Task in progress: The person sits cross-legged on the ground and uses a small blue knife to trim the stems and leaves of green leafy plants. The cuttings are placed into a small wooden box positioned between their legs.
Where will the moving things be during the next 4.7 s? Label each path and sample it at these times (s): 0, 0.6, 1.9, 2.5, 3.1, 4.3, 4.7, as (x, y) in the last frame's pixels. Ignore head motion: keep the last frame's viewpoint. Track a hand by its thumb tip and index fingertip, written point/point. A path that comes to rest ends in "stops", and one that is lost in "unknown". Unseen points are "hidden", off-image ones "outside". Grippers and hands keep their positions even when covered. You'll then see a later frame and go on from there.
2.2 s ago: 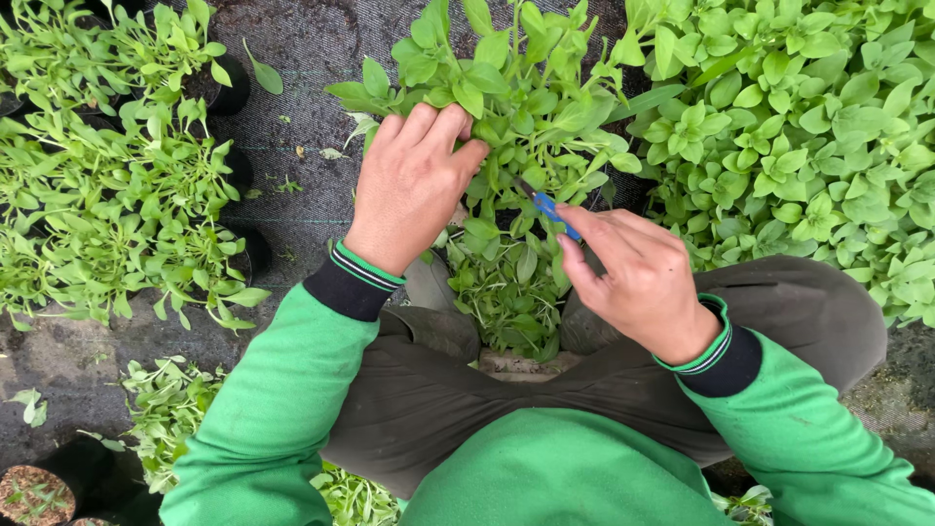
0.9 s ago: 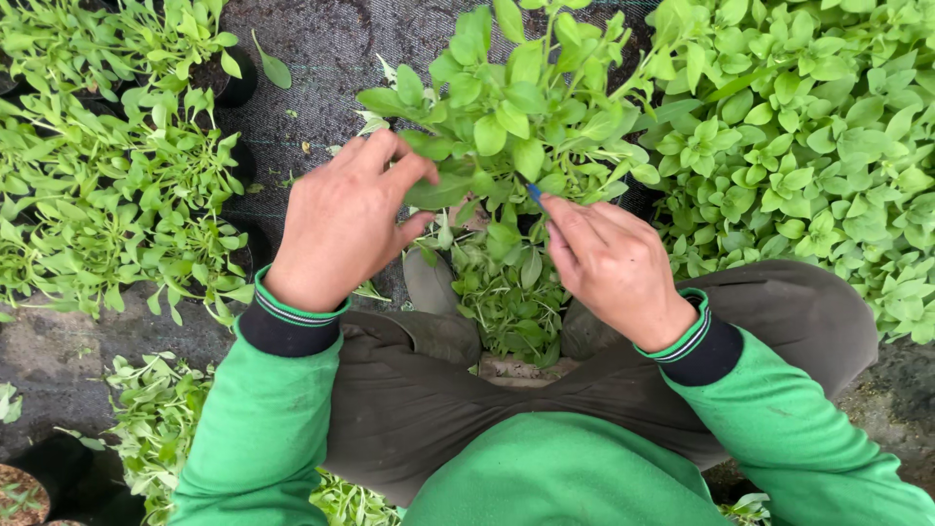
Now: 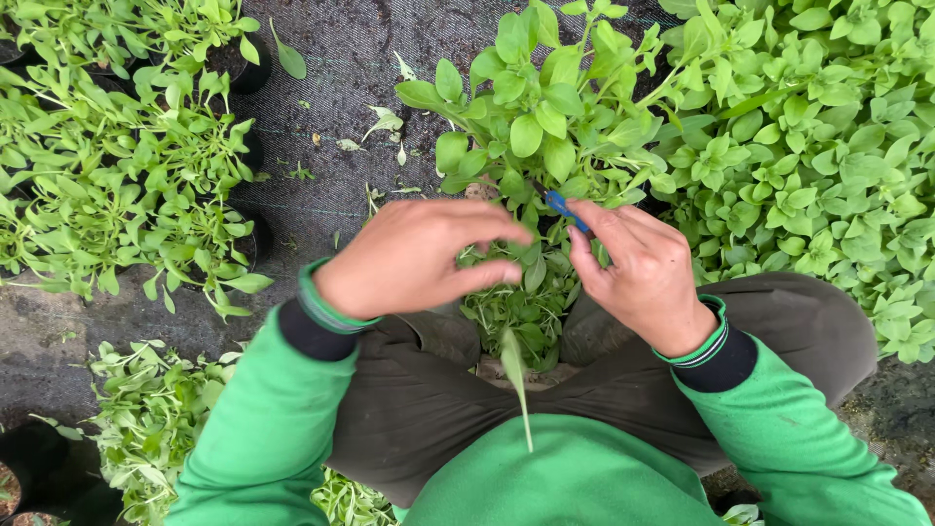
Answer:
small blue knife: (561, 206) (555, 187) (532, 182) (526, 179) (675, 176) (705, 184) (665, 203)
leafy sprig: hidden hidden (433, 85) (442, 99) (488, 326) hidden hidden
left hand: (504, 277)/(519, 235) (474, 153)/(483, 135) (347, 65)/(337, 30) (473, 109)/(452, 72) (477, 374)/(518, 246) (513, 169)/(510, 140) (579, 253)/(584, 209)
right hand: (576, 228)/(574, 201) (567, 216)/(566, 186) (545, 214)/(543, 184) (531, 202)/(537, 177) (707, 188)/(712, 171) (704, 198)/(715, 184) (667, 219)/(687, 205)

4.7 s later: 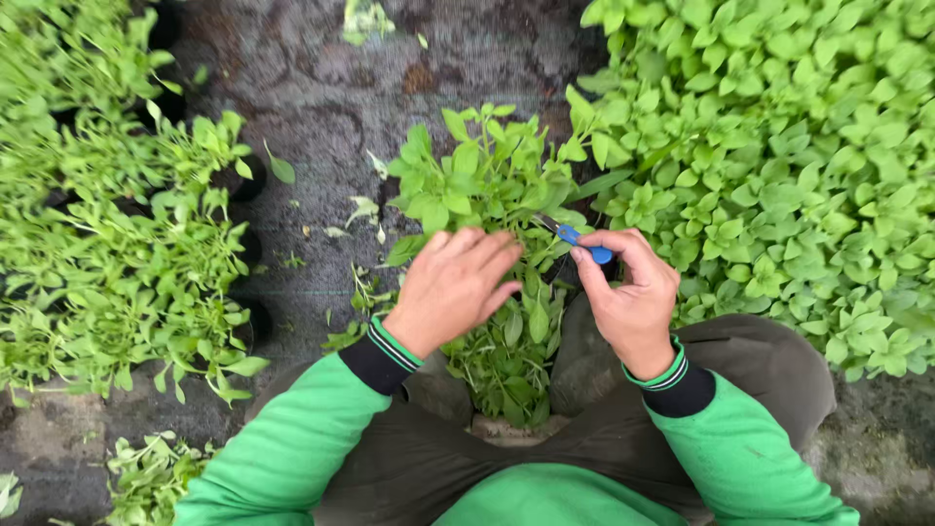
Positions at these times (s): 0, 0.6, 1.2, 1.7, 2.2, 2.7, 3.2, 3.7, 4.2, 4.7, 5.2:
small blue knife: (573, 237) (546, 223) (507, 239) (509, 236) (650, 183) (767, 194) (625, 242) (570, 243) (541, 255) (537, 247) (521, 239)
potted leafy plant: (497, 190) (507, 175) (497, 175) (499, 166) (499, 179) (505, 203) (505, 203) (508, 190) (511, 187) (515, 181) (517, 179)
left hand: (515, 285)/(513, 248) (498, 271)/(486, 233) (482, 261)/(488, 214) (485, 262)/(491, 214) (550, 226)/(555, 216) (605, 302)/(624, 291) (532, 271)/(529, 253) (493, 275)/(488, 254) (480, 239)/(465, 240) (498, 234)/(495, 210) (484, 218)/(481, 198)
right hand: (577, 249)/(588, 237) (559, 233)/(560, 220) (520, 255)/(514, 240) (527, 252)/(520, 239) (666, 189)/(671, 182) (788, 201)/(792, 189) (640, 250)/(643, 236) (577, 253)/(581, 240) (552, 265)/(550, 255) (548, 260)/(547, 250) (528, 256)/(525, 239)

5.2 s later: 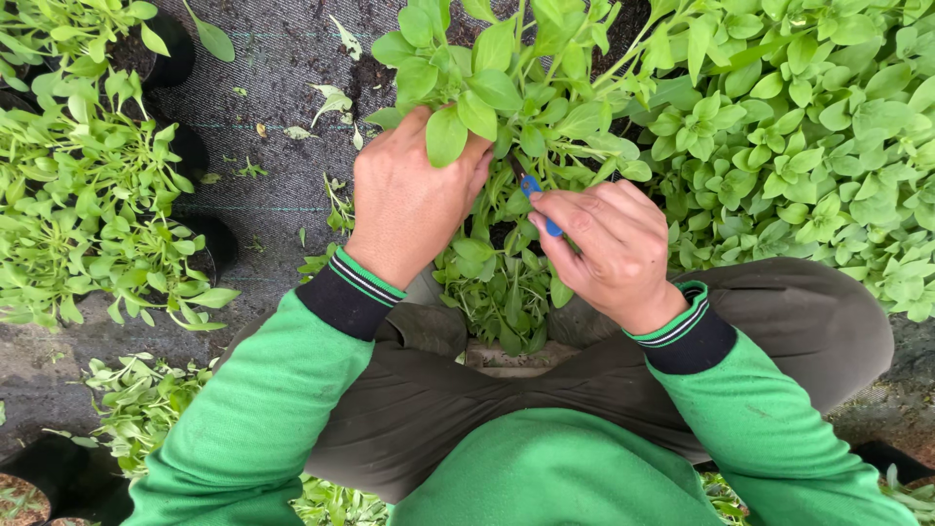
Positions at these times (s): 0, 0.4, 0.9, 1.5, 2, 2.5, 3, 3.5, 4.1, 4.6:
small blue knife: (533, 191) (542, 181) (540, 175) (534, 201) (521, 209) (502, 222) (499, 221) (497, 218) (516, 197) (511, 200)
left hand: (483, 155)/(481, 129) (481, 165)/(480, 144) (483, 168)/(479, 151) (428, 213)/(429, 202) (463, 188)/(446, 177) (451, 185)/(441, 184) (449, 185)/(446, 172) (455, 179)/(445, 162) (469, 177)/(449, 153) (469, 164)/(454, 159)
right hand: (539, 213)/(539, 195) (557, 199)/(555, 184) (558, 193)/(554, 179) (549, 216)/(549, 206) (528, 228)/(528, 219) (506, 254)/(500, 241) (506, 252)/(497, 238) (505, 245)/(498, 233) (529, 214)/(525, 204) (521, 218)/(519, 202)

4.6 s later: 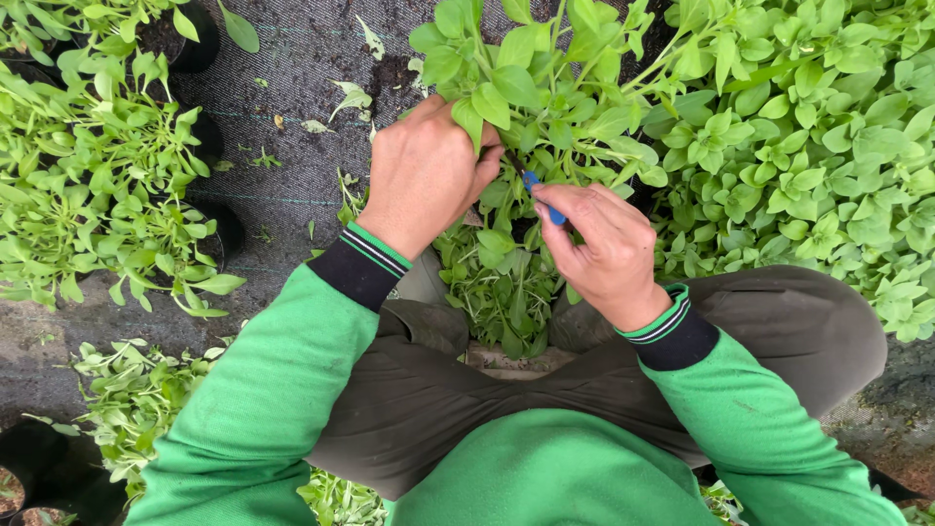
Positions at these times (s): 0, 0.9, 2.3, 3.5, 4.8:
small blue knife: (535, 187) (599, 193) (707, 100) (572, 212) (624, 206)
potted leafy plant: (555, 108) (538, 127) (538, 127) (532, 136) (559, 137)
left hand: (493, 154)/(480, 148) (410, 96)/(397, 97) (445, 145)/(428, 94) (458, 255)/(442, 243) (549, 262)/(562, 242)
right hand: (542, 206)/(544, 188) (614, 207)/(620, 196) (692, 116)/(705, 98) (582, 222)/(576, 203) (624, 208)/(623, 195)

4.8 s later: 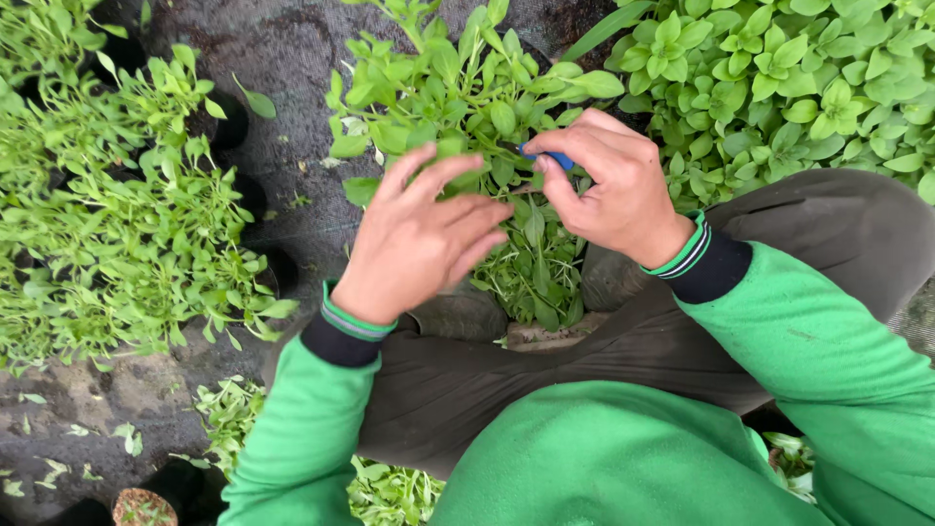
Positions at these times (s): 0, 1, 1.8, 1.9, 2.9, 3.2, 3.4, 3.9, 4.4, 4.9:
small blue knife: (544, 156) (526, 164) (520, 166) (520, 166) (486, 157) (487, 157) (475, 160) (496, 153) (488, 159) (473, 191)
potted leafy plant: (460, 110) (480, 115) (477, 116) (475, 114) (451, 100) (430, 101) (419, 102) (398, 110) (383, 110) (435, 114)
left hand: (488, 226)/(492, 205) (398, 221)/(381, 149) (392, 203)/(391, 149) (373, 204)/(354, 150) (413, 225)/(409, 199) (419, 238)/(418, 212) (413, 241)/(413, 217) (400, 235)/(402, 230) (372, 195)/(358, 184) (369, 134)/(353, 122)
right hand: (547, 158)/(537, 147) (522, 169)/(515, 154) (516, 171)/(509, 156) (514, 170)/(508, 155) (505, 165)/(491, 156) (507, 165)/(490, 158) (498, 167)/(481, 158) (516, 156)/(497, 149) (510, 165)/(490, 155) (483, 208)/(471, 189)

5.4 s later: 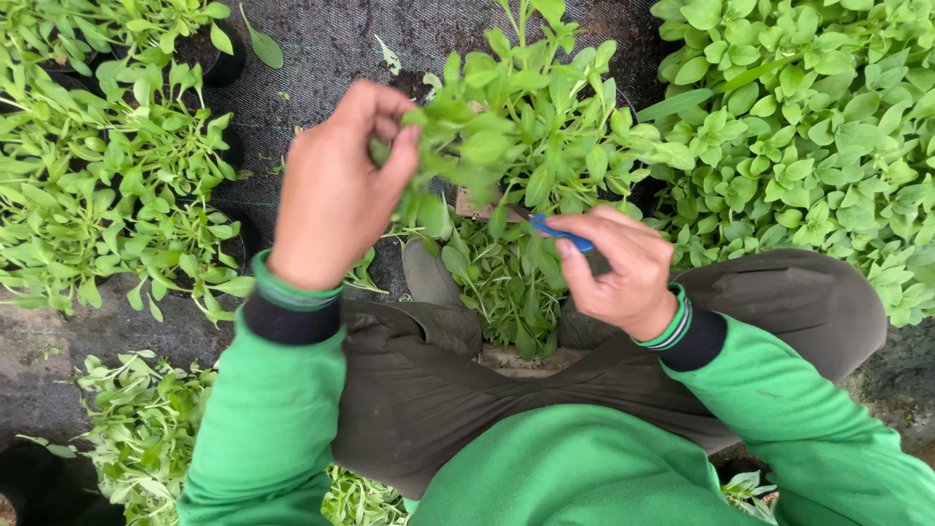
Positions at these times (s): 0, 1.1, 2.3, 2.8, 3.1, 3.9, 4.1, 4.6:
small blue knife: (549, 226) (558, 186) (647, 148) (656, 94) (582, 198) (547, 219) (542, 204) (548, 206)
potted leafy plant: (541, 124) (554, 130) (519, 130) (544, 129) stops
left hand: (419, 140)/(409, 122) (511, 153)/(511, 136) (432, 159)/(443, 141) (360, 106)/(378, 78) (496, 262)/(513, 216) (462, 256)/(461, 224) (486, 237)/(480, 193) (465, 232)/(456, 207)
right hand: (565, 233)/(561, 216) (564, 194)/(557, 176) (653, 162)/(651, 133) (639, 125)/(660, 97) (588, 205)/(584, 192) (557, 232)/(549, 215) (548, 220)/(545, 199) (556, 220)/(550, 206)

